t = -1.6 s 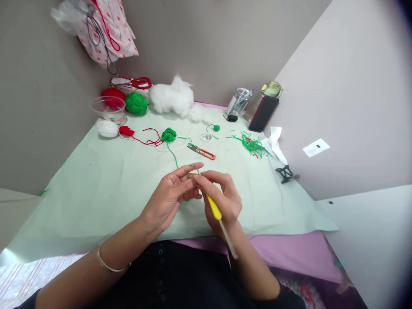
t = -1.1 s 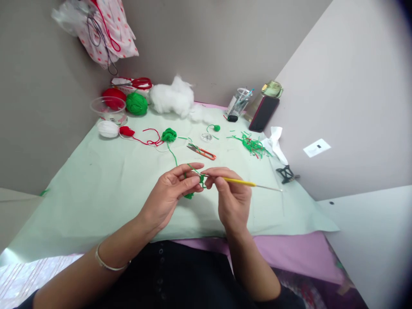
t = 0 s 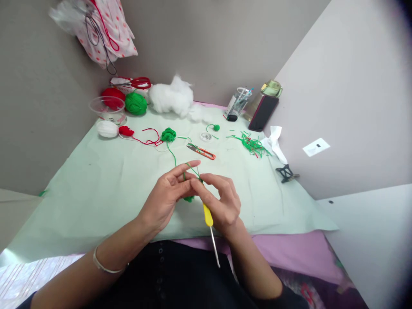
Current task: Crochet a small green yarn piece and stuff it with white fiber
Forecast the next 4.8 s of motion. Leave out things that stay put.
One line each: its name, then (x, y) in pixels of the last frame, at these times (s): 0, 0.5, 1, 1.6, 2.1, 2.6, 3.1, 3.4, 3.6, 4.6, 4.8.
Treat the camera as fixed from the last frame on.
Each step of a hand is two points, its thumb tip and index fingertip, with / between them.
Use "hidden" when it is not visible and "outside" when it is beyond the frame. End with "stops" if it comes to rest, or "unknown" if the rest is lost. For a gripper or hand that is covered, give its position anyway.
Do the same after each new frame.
yellow-handled crochet hook: (208, 215) (237, 190) (240, 185) (241, 179) (240, 198) (237, 200) (245, 187) (234, 193) (239, 184) (205, 167) (190, 160)
small green crochet piece in progress: (200, 180) (199, 180) (195, 180) (200, 181) (198, 181) (197, 183) (196, 181) (202, 183) (201, 183) (178, 169) (166, 161)
small green yarn ball: (189, 198) (189, 198) (189, 198) (189, 198) (189, 198) (189, 198) (189, 198) (189, 198) (189, 198) (184, 189) (184, 181)
left hand: (201, 177)/(201, 162) (205, 179)/(205, 166) (200, 175)/(200, 166) (201, 178)/(201, 167) (201, 180)/(201, 169) (202, 181)/(203, 168) (200, 178)/(201, 165) (204, 180)/(205, 166) (203, 179)/(209, 166) (182, 160)/(180, 162) (161, 157)/(164, 152)
right hand: (200, 189)/(188, 185) (211, 182)/(203, 177) (218, 179)/(209, 177) (224, 176)/(216, 176) (213, 188)/(204, 183) (211, 190)/(200, 188) (221, 180)/(212, 179) (211, 183)/(203, 180) (218, 180)/(209, 178) (183, 191)/(184, 165) (184, 184)/(185, 167)

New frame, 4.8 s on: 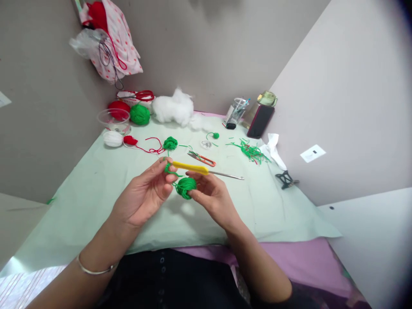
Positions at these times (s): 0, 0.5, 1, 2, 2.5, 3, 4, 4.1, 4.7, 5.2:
yellow-handled crochet hook: (191, 168) (169, 161) (163, 160) (166, 168) (109, 146) (153, 163) (222, 189) (214, 214) (224, 189) (235, 187)
small green crochet piece in progress: (169, 169) (148, 162) (141, 160) (141, 164) (81, 145) (131, 165) (194, 191) (192, 191) (195, 191) (187, 186)
small green yarn ball: (186, 188) (190, 180) (190, 184) (179, 193) (177, 144) (192, 181) stops
left hand: (164, 166)/(168, 161) (144, 162)/(145, 154) (137, 158)/(134, 152) (140, 160)/(140, 155) (86, 138)/(75, 132) unknown
right hand: (185, 191)/(186, 175) (194, 178)/(188, 170) (188, 183)/(189, 178) (179, 195)/(180, 185) (190, 133)/(191, 135) (204, 143)/(203, 136) (199, 188)/(197, 187) (196, 194)/(189, 189) (202, 186)/(198, 183) (213, 185)/(205, 183)

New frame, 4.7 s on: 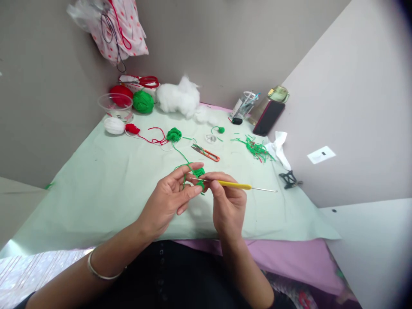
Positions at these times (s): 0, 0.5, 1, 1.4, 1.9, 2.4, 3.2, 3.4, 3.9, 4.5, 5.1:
yellow-handled crochet hook: (234, 185) (247, 185) (241, 180) (249, 193) (255, 203) (253, 187) (225, 228) (253, 194) (245, 190) (248, 189) (250, 186)
small green crochet piece in progress: (202, 185) (194, 180) (201, 186) (200, 186) (202, 186) (203, 188) (204, 186) (200, 185) (203, 187) (198, 183) (202, 185)
left hand: (206, 185)/(205, 165) (200, 178)/(204, 169) (204, 183)/(207, 171) (203, 184)/(205, 172) (205, 185)/(203, 173) (204, 188)/(206, 172) (208, 186)/(207, 170) (205, 182)/(205, 167) (207, 183)/(209, 169) (204, 178)/(205, 168) (205, 182)/(206, 170)
right hand: (210, 181)/(206, 178) (221, 181)/(213, 178) (227, 177)/(218, 178) (225, 188)/(213, 184) (224, 194)/(213, 191) (234, 185)/(223, 185) (211, 198)/(202, 192) (228, 188)/(217, 186) (224, 185)/(215, 183) (225, 182)/(217, 180) (230, 183)/(219, 181)

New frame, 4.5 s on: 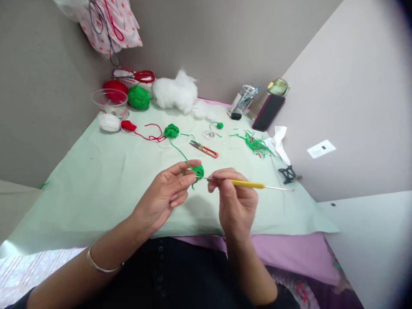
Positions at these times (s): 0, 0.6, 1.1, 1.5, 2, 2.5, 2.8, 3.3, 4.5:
yellow-handled crochet hook: (247, 185) (249, 182) (245, 184) (249, 178) (215, 227) (251, 204) (253, 190) (214, 221) (248, 180)
left hand: (201, 175)/(203, 164) (203, 179)/(203, 166) stops
right hand: (223, 178)/(214, 176) (228, 179)/(217, 177) (222, 179)/(211, 177) (231, 177)/(218, 179) (203, 194)/(195, 188) (227, 188)/(215, 184) (229, 185)/(217, 186) (207, 192)/(197, 186) (229, 179)/(216, 178)

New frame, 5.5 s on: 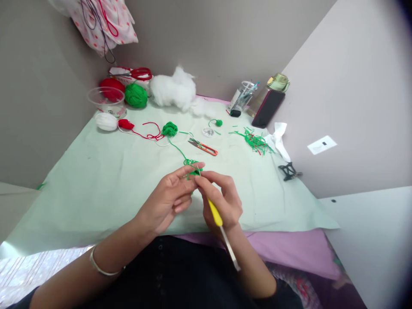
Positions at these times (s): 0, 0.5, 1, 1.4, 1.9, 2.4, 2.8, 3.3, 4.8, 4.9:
yellow-handled crochet hook: (215, 213) (241, 176) (236, 205) (246, 184) (251, 179) (246, 178) (246, 199) (244, 187) (249, 173) (246, 173)
small green crochet piece in progress: (196, 175) (203, 181) (199, 181) (202, 180) (196, 176) (201, 183) (199, 183) (204, 184) (199, 183) (200, 184)
right hand: (208, 186)/(198, 180) (222, 175)/(211, 174) (209, 190)/(200, 181) (225, 179)/(213, 176) (227, 177)/(217, 173) (230, 176)/(217, 175) (218, 189)/(207, 181) (225, 181)/(213, 178) (236, 171)/(224, 176) (234, 171)/(223, 176)

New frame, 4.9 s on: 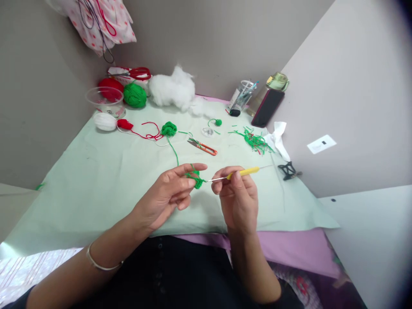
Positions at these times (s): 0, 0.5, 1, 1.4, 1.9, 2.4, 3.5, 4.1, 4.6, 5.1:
yellow-handled crochet hook: (245, 173) (247, 176) (214, 217) (244, 188) (240, 183) (237, 179) (236, 178) (248, 185) (211, 219) (238, 190)
left hand: (201, 179)/(207, 169) (203, 181)/(206, 168) (207, 179)/(206, 165) (206, 180)/(207, 167) (205, 179)/(207, 170) (205, 178)/(206, 166) (201, 178)/(200, 166) (199, 178)/(199, 164) (202, 178)/(199, 160) (203, 176)/(202, 160)
right hand: (233, 171)/(221, 176) (231, 175)/(219, 176) (205, 190)/(197, 184) (218, 180)/(207, 176) (221, 178)/(212, 176) (222, 176)/(214, 175) (222, 174)/(213, 174) (224, 180)/(212, 178) (203, 191)/(194, 184) (211, 182)/(201, 177)

